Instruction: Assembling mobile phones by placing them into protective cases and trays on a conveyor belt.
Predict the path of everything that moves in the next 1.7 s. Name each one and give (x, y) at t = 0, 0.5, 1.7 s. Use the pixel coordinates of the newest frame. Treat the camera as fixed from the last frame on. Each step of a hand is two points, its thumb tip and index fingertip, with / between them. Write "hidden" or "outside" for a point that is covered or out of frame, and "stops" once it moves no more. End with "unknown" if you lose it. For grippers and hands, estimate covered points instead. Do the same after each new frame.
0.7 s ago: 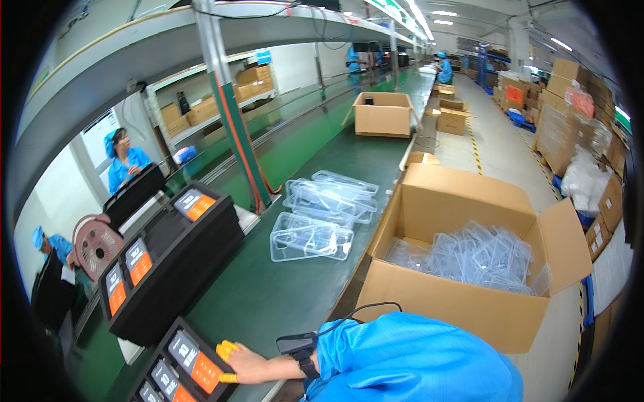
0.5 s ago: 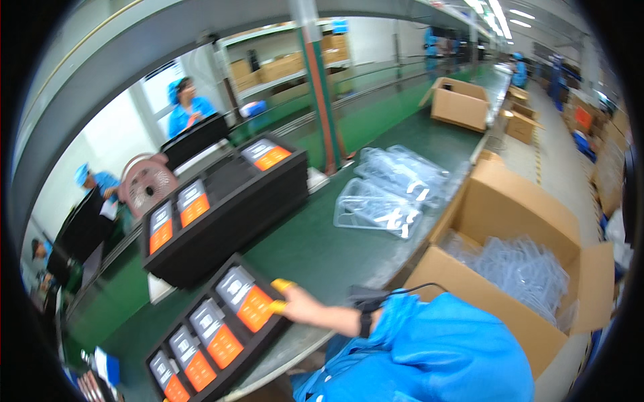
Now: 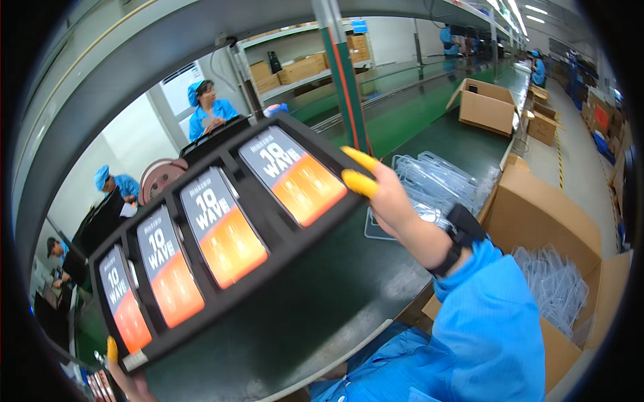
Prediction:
black foam tray holding four phones: (223, 236) (228, 195) (236, 193)
left hand: (109, 339)/(114, 329) (148, 253)/(161, 254) (205, 309)/(207, 306)
right hand: (343, 178)/(341, 152) (310, 145)/(314, 138) (326, 229)/(329, 222)

